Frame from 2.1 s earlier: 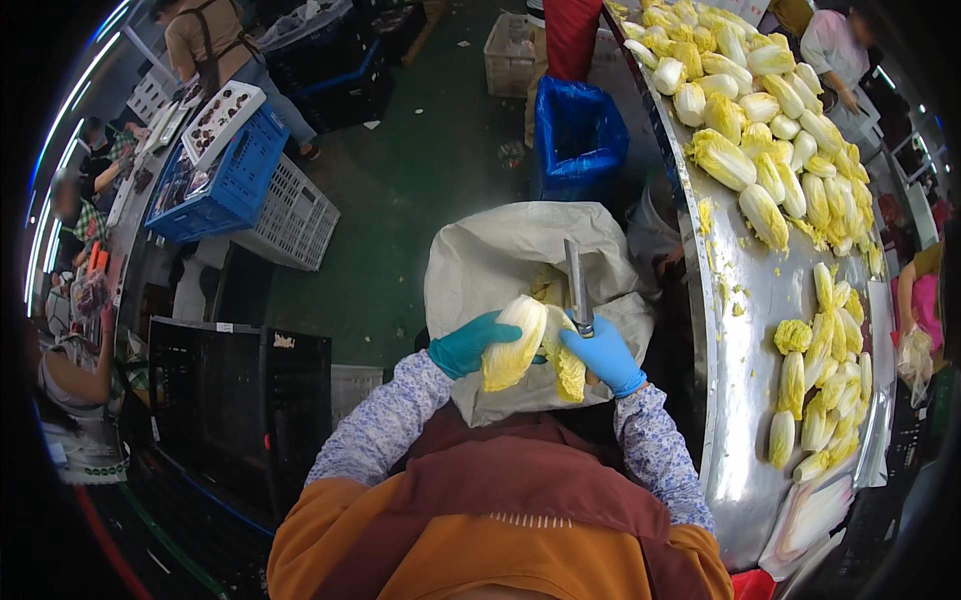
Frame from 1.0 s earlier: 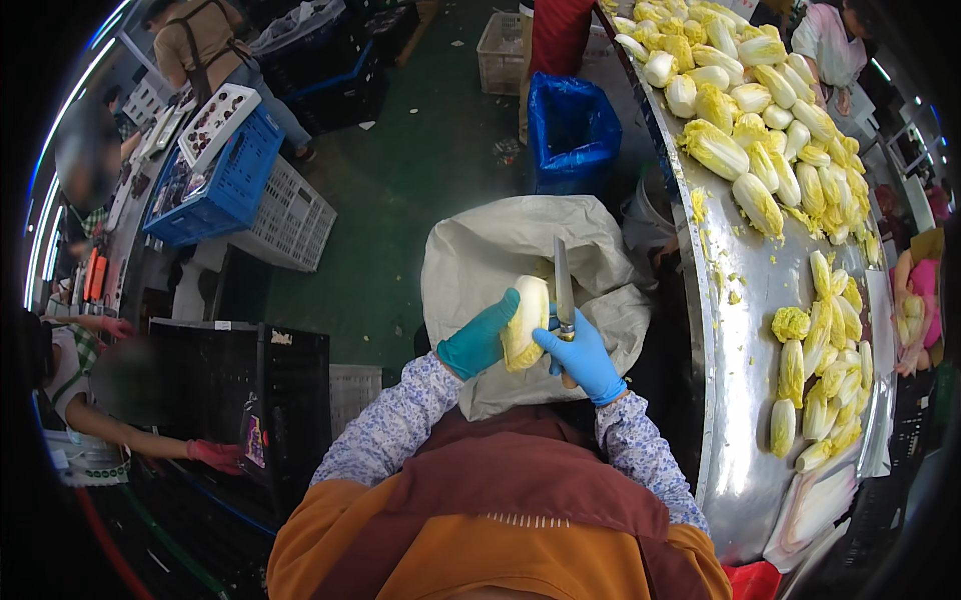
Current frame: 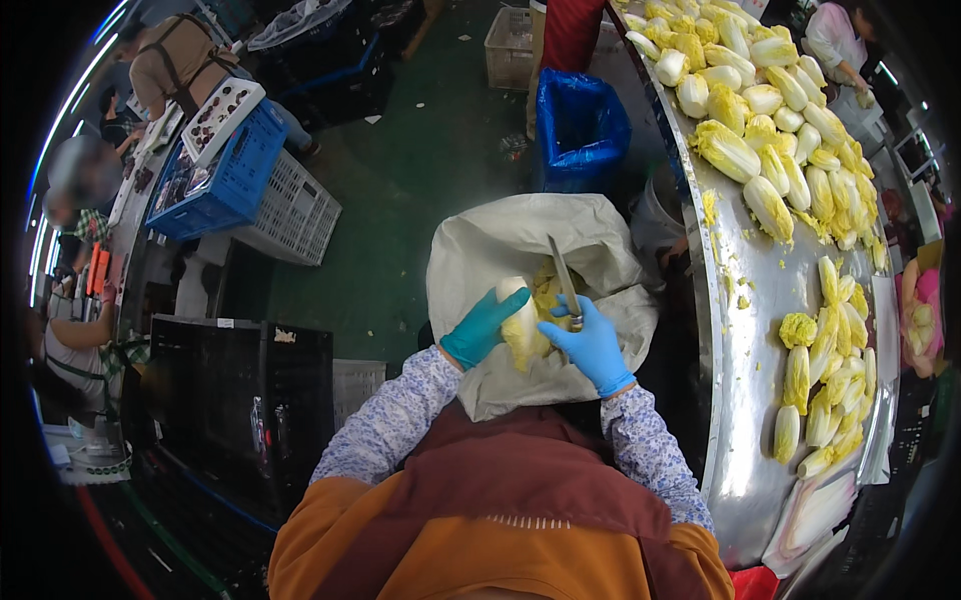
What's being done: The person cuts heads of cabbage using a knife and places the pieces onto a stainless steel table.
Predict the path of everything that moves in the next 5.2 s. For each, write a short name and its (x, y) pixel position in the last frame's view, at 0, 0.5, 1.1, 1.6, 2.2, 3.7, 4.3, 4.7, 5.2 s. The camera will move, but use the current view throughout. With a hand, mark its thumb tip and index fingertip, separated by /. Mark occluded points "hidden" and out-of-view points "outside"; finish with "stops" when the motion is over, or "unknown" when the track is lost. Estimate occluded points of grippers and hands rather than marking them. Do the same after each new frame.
knife: (566, 285) (575, 295) (566, 298) (553, 304) (570, 295) (628, 306) (650, 338) (877, 354) hidden
small napa cabbage: (518, 319) (509, 303) (517, 342) (518, 337) (511, 328) (535, 333) (611, 339) (853, 329) hidden
left hand: (521, 292)/(534, 289) (520, 311)/(504, 283) (527, 328)/(543, 322) (508, 313)/(538, 317) (513, 298)/(530, 309) (549, 305)/(560, 304) (568, 302)/(607, 300) (573, 335)/(595, 341) (547, 333)/(557, 333)
right hand: (543, 327)/(562, 300) (551, 336)/(557, 321) (538, 338)/(546, 322) (529, 355)/(535, 324) (555, 329)/(581, 300) (611, 342)/(604, 340) (624, 356)/(621, 351) (866, 331)/(861, 316) (761, 216)/(773, 214)

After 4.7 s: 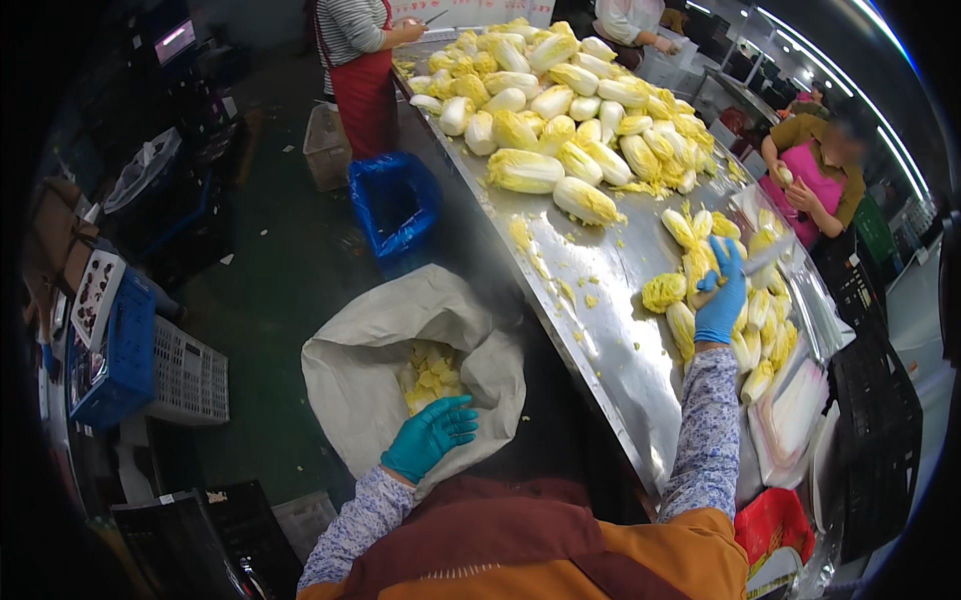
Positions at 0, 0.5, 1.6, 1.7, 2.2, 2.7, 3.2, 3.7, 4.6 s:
knife: (755, 262) hidden (408, 388) (408, 390) (427, 374) (402, 425) (450, 407) (421, 378) (427, 364)
medium napa cabbage: (587, 201) (586, 205) (405, 428) (408, 434) (395, 439) (397, 441) (397, 438) (409, 412) (411, 408)
left hand: (443, 405)/(467, 400) (427, 410)/(439, 406) (403, 422)/(404, 400) (409, 426)/(407, 402) (382, 434)/(405, 413) (406, 447)/(399, 409) (402, 441)/(396, 407) (397, 401)/(399, 388) (396, 404)/(388, 376)
right hand: (731, 251)/(720, 241) (582, 210)/(596, 200) (417, 428)/(421, 392) (422, 431)/(424, 398) (442, 399)/(439, 378) (439, 429)/(440, 417) (472, 411)/(480, 406) (421, 419)/(426, 392) (437, 405)/(428, 380)

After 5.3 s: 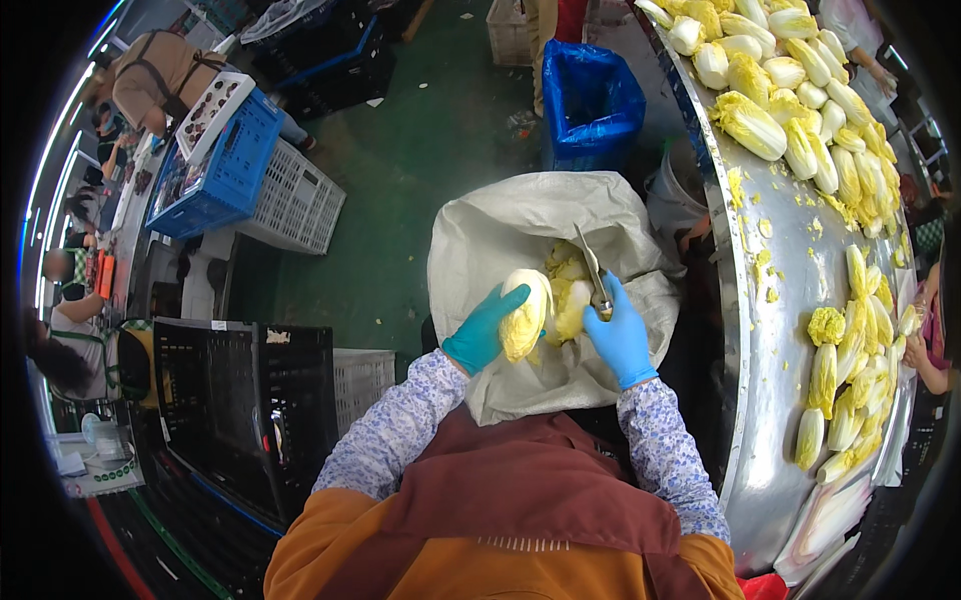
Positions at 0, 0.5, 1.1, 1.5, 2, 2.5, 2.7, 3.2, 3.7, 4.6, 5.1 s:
knife: (593, 273) (584, 286) (569, 288) (592, 270) (618, 256) (588, 272) (569, 279) (558, 294) (588, 274) (569, 280) (594, 275)
medium napa cabbage: (522, 313) (541, 325) (546, 339) (547, 338) (525, 308) (533, 309) (541, 319) (538, 327) (521, 318) (546, 317) (519, 332)
left hand: (521, 288)/(534, 284) (540, 302)/(555, 291) (558, 325)/(557, 301) (548, 323)/(554, 302) (501, 279)/(524, 270) (528, 278)/(540, 270) (528, 282)/(547, 276) (554, 324)/(545, 282) (519, 284)/(546, 289) (559, 320)/(555, 291) (527, 309)/(554, 312)
right hand: (586, 309)/(611, 275) (566, 329)/(579, 298) (569, 329)/(571, 298) (570, 317)/(565, 298) (600, 292)/(602, 273) (569, 308)/(590, 273) (557, 316)/(564, 299) (558, 328)/(567, 286) (575, 304)/(595, 280) (561, 331)/(569, 294) (579, 334)/(573, 316)

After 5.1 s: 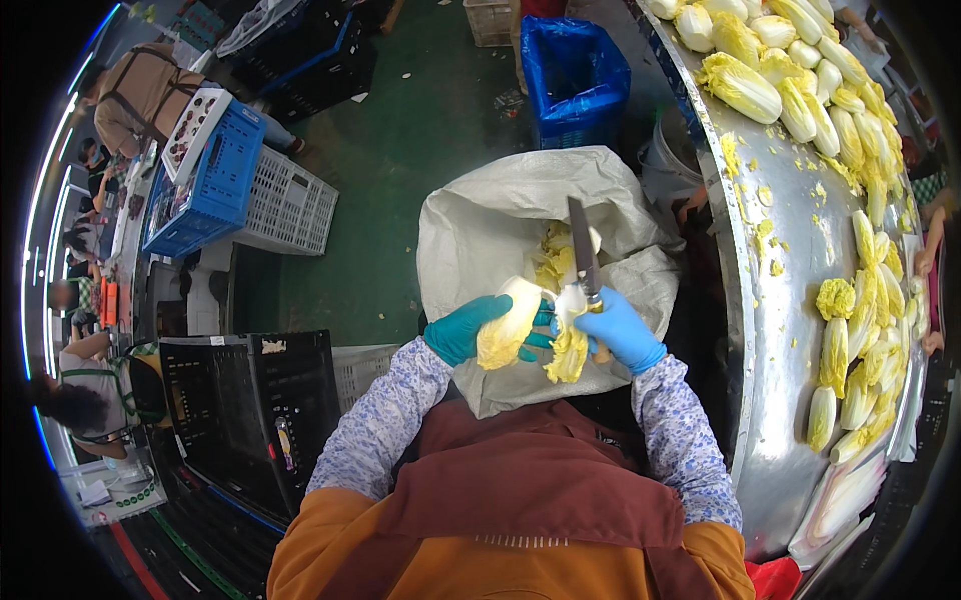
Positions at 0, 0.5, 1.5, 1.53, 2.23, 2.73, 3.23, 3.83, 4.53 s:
knife: (584, 256) (556, 285) (565, 264) (552, 281) (581, 264) (589, 273) (599, 271) (579, 298) (884, 181)
medium napa cabbage: (509, 322) (516, 323) (516, 330) (516, 333) (536, 310) (549, 316) (531, 323) (569, 314) hidden
left hand: (514, 299)/(545, 299) (513, 289)/(546, 308) (505, 288)/(544, 309) (507, 288)/(547, 310) (513, 285)/(535, 278) (501, 276)/(539, 279) (517, 274)/(542, 285) (557, 309)/(560, 276) (563, 299)/(588, 301)
right hand: (572, 321)/(566, 301) (555, 296)/(564, 283) (555, 290)/(560, 283) (549, 294)/(555, 285) (571, 300)/(577, 288) (562, 317)/(558, 326) (589, 306)/(590, 301) (566, 344)/(593, 308) (851, 187)/(843, 175)

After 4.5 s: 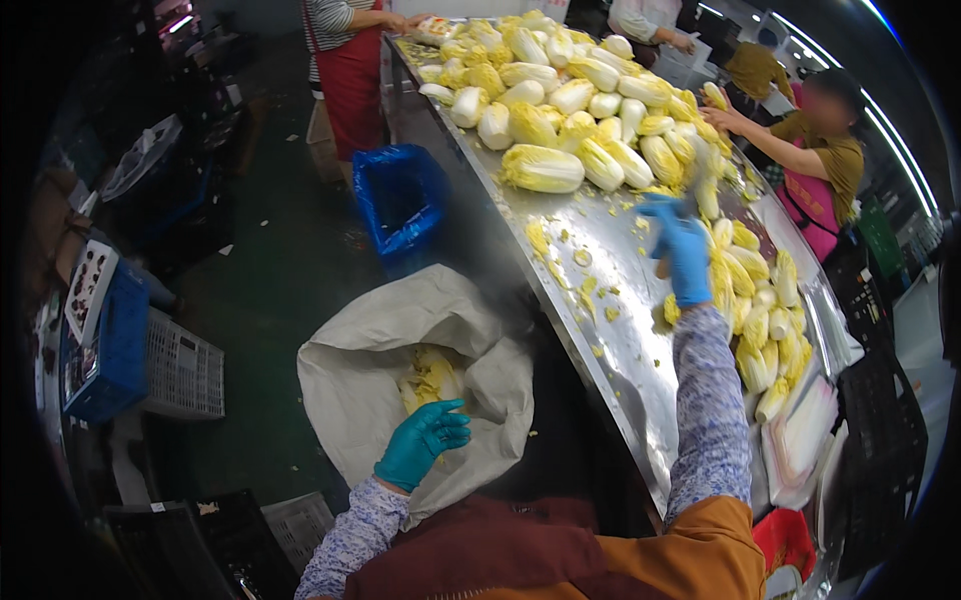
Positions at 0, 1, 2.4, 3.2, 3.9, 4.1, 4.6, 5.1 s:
knife: (695, 187) hidden (456, 359) (419, 437) (441, 369) (436, 367) (422, 387) (436, 374)
large napa cabbage: (542, 168) (491, 283) (411, 482) (398, 471) (423, 437) (420, 434) (419, 444) (423, 445)
left hand: (433, 410)/(458, 405) (421, 405)/(455, 402) (410, 468)/(424, 439) (413, 471)/(404, 431) (406, 415)/(422, 400) (414, 420)/(410, 393) (408, 428)/(419, 397) (417, 430)/(422, 396)
right hand: (662, 212)/(654, 205) (528, 307)/(531, 256) (442, 401)/(436, 385) (444, 435)/(433, 421) (432, 414)/(434, 397) (433, 404)/(435, 389) (425, 421)/(431, 391) (444, 416)/(434, 394)

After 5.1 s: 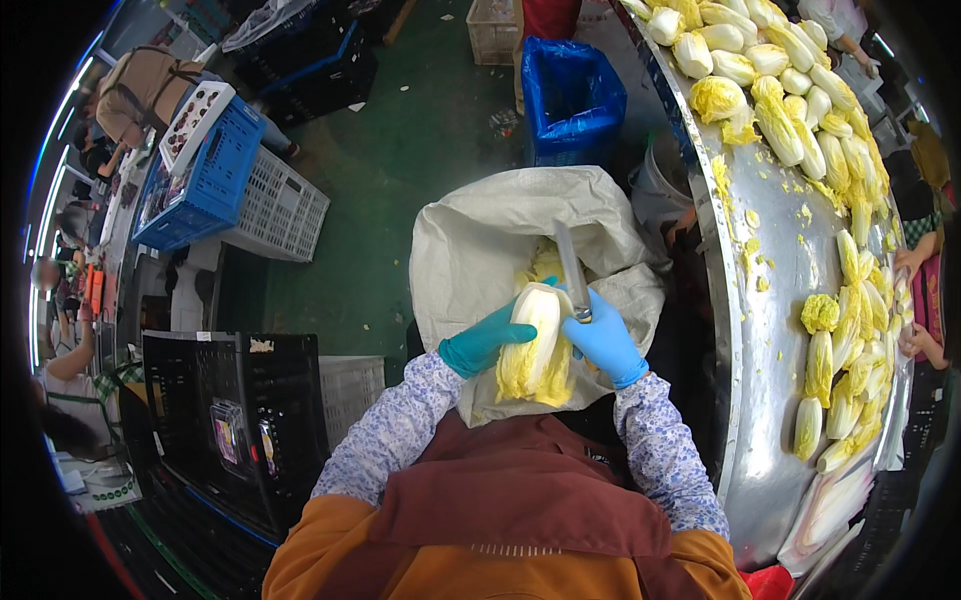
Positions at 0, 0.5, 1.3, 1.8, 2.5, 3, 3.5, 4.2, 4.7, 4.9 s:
knife: (572, 273) (588, 258) (595, 268) (571, 277) (563, 288) (535, 290) (544, 291) (599, 270) (626, 311) (711, 353)
large napa cabbage: (533, 343) (518, 312) (507, 336) (528, 337) (523, 341) (514, 327) (532, 307) (512, 322) (589, 301) (713, 277)
left hand: (536, 325)/(547, 291) (513, 296)/(534, 290) (500, 316)/(531, 311) (532, 335)/(541, 303) (517, 312)/(533, 288) (526, 311)/(514, 278) (501, 281)/(524, 267) (501, 279)/(532, 282) (536, 271)/(588, 283) (515, 278)/(555, 282)
right hand: (565, 321)/(560, 294) (568, 298)/(583, 271) (579, 305)/(596, 280) (549, 320)/(550, 299) (534, 330)/(537, 306) (521, 337)/(541, 312) (527, 329)/(552, 286) (587, 296)/(608, 273) (601, 331)/(616, 306) (747, 300)/(720, 296)

